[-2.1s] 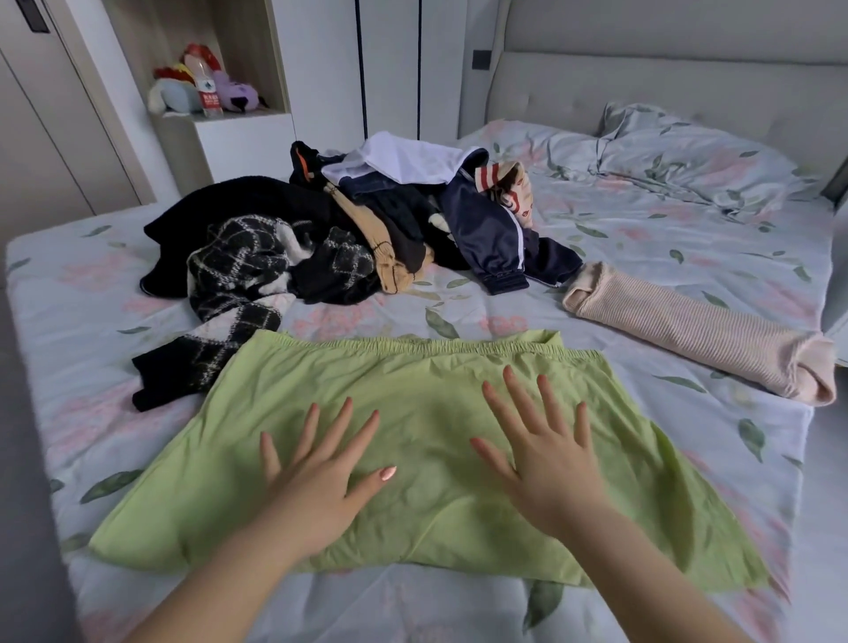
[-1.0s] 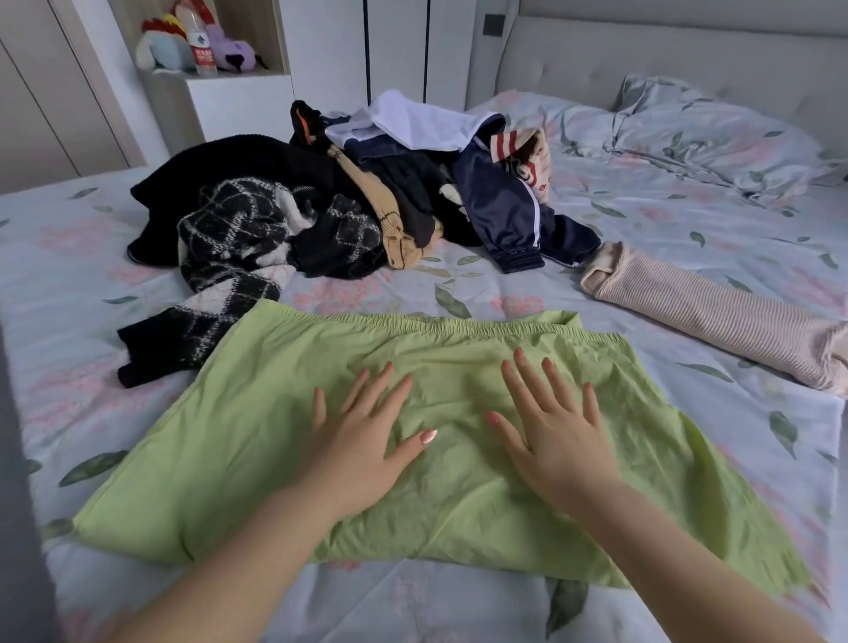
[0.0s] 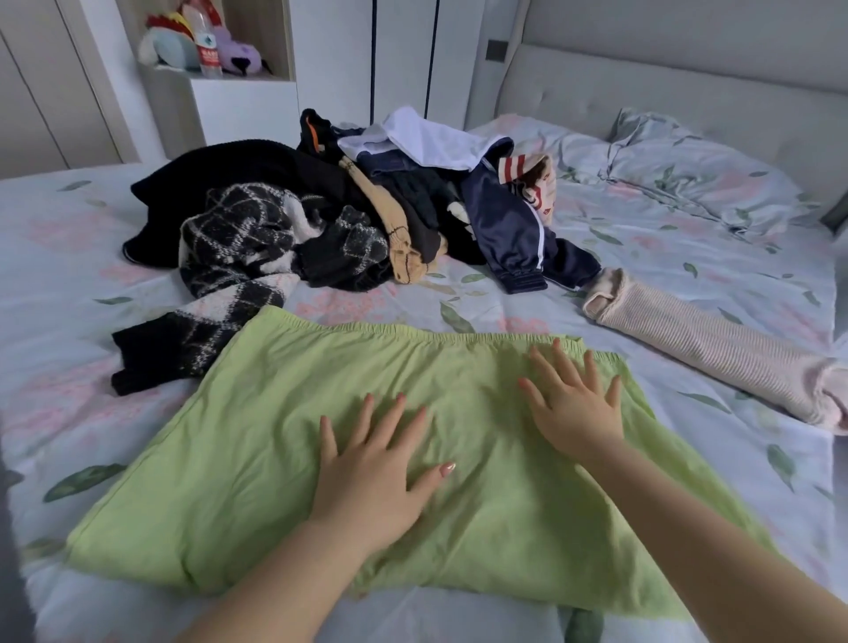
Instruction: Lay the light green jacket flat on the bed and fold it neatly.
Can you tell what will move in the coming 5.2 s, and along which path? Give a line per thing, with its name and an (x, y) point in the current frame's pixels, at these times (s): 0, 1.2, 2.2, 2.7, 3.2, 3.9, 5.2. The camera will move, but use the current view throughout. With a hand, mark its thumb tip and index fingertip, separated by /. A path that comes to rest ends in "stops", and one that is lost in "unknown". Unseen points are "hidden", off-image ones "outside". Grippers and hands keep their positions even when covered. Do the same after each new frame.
light green jacket: (431, 457) (449, 465) (449, 470) (450, 471) (449, 473) (450, 474) (442, 471)
left hand: (449, 463)/(425, 396) (321, 478)/(303, 417) (95, 570)/(73, 568) (82, 516)/(76, 540) (95, 555)/(71, 568) (410, 486)/(411, 429) (157, 485)/(133, 509)
right hand: (522, 379)/(531, 347) (595, 524)/(607, 463) (757, 605)/(792, 632) (770, 589)/(767, 597) (768, 630)/outside (476, 486)/(479, 428) (489, 503)/(471, 435)

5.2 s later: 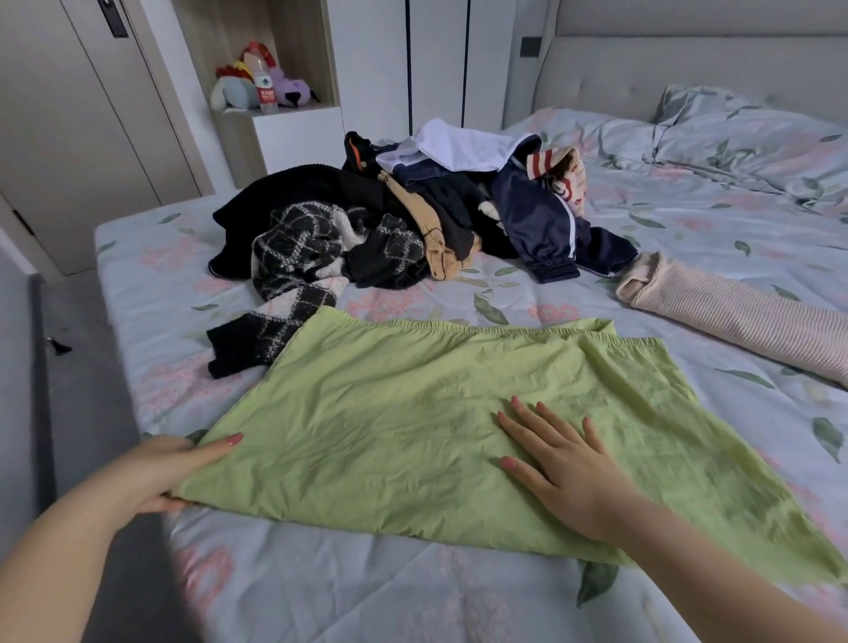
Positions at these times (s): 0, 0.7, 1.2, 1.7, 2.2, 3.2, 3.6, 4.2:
light green jacket: (470, 435) (484, 434) (550, 431) (604, 422) (615, 446) (629, 452) (627, 452) (619, 458)
left hand: (245, 441)/(229, 461) (285, 390)/(289, 332) (527, 365)/(537, 299) (779, 515)/(750, 441) (535, 418)/(531, 388) (604, 463)/(560, 397) (621, 483)/(549, 399) (614, 477)/(549, 397)
right hand: (509, 458)/(496, 405) (511, 455)/(505, 407) (590, 352)/(559, 355) (677, 405)/(671, 428) (693, 420)/(675, 395) (649, 398)/(649, 367) (650, 376)/(652, 355) (617, 356)/(620, 339)

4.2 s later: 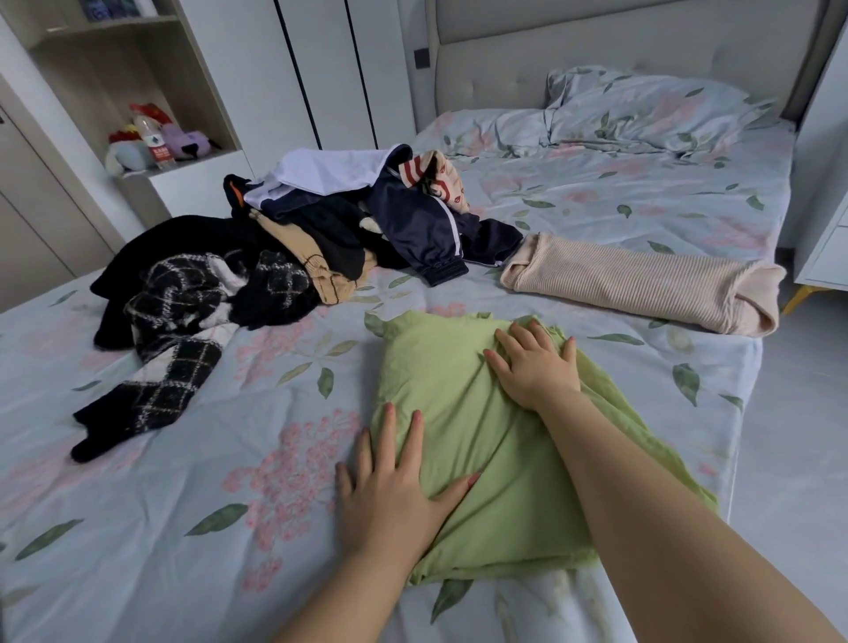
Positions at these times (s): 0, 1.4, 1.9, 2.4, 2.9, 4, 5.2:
light green jacket: (497, 451) (503, 443) (488, 441) (503, 443) (502, 439) (371, 484) (376, 460)
left hand: (469, 476)/(414, 406) (461, 465)/(448, 404) (418, 414)/(373, 385) (399, 416)/(371, 374) (392, 425)/(403, 390) (239, 418)/(218, 387) (275, 463)/(276, 486)
right hand: (488, 347)/(498, 328) (465, 449)/(468, 390) (516, 402)/(542, 357) (572, 400)/(576, 339) (576, 389)/(564, 361) (452, 407)/(467, 385) (333, 565)/(344, 468)

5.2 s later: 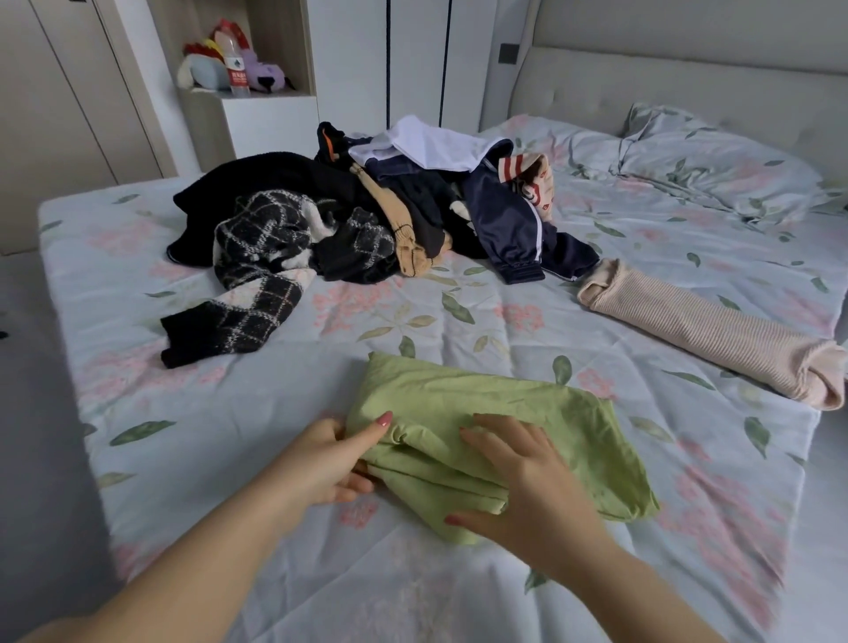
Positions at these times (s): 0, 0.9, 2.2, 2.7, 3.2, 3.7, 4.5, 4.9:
light green jacket: (490, 435) (478, 417) (478, 377) (492, 388) (478, 392) (477, 392) (490, 394) (489, 394)
left hand: (392, 414)/(379, 435) (444, 490)/(472, 451) (479, 445)/(475, 439) (415, 456)/(399, 456) (390, 398)/(374, 369) (413, 394)/(409, 412) (433, 412)/(414, 374) (427, 437)/(422, 371)
right hand: (445, 519)/(455, 435) (479, 395)/(499, 411) (461, 408)/(447, 403) (472, 464)/(452, 381) (593, 412)/(568, 373) (603, 427)/(563, 386) (559, 396)/(602, 372) (554, 406)/(565, 361)

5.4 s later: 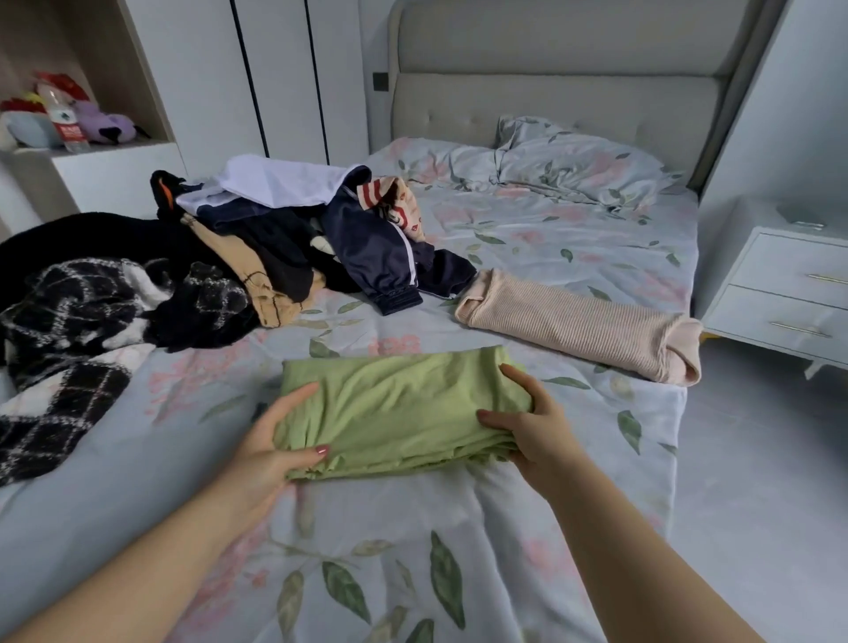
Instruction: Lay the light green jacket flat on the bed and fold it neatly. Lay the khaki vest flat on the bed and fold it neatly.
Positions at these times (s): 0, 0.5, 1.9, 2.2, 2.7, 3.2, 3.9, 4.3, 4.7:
light green jacket: (401, 411) (573, 299) (600, 299) stops
left hand: (328, 459)/(324, 388) (513, 289)/(518, 243) (41, 517)/(1, 562) outside (42, 477)/outside (110, 483)/(97, 494) (122, 481)/(104, 507) outside outside
right hand: (475, 419)/(491, 367) (634, 314)/(670, 280) (391, 507)/(432, 538) (363, 488)/(400, 517) (342, 507)/(382, 537) (344, 498)/(386, 527) (354, 495)/(380, 541) (264, 398)/(294, 411) (251, 291)/(270, 292)

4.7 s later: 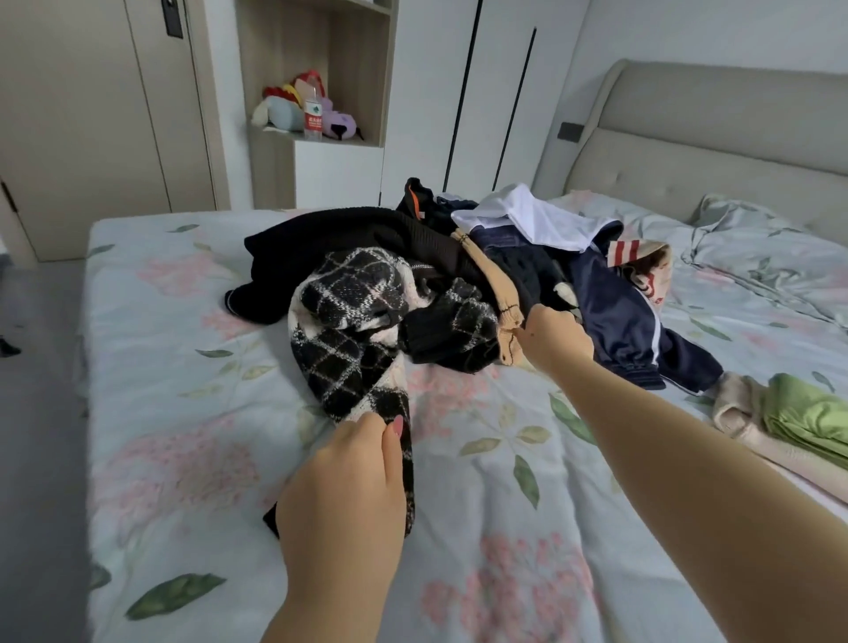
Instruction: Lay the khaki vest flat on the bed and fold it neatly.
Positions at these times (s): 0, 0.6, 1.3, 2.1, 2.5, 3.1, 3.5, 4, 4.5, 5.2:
khaki knit vest: (504, 298) (502, 303) (714, 608) (722, 610) outside outside outside outside hidden outside
left hand: (391, 413)/(374, 458) (370, 391)/(348, 426) outside/(589, 550) outside outside/(762, 624) (745, 551)/(628, 540) (455, 620)/(469, 597) (658, 616)/(588, 576) unknown
right hand: (517, 326)/(538, 335) (520, 307)/(519, 317) outside outside outside outside outside outside unknown

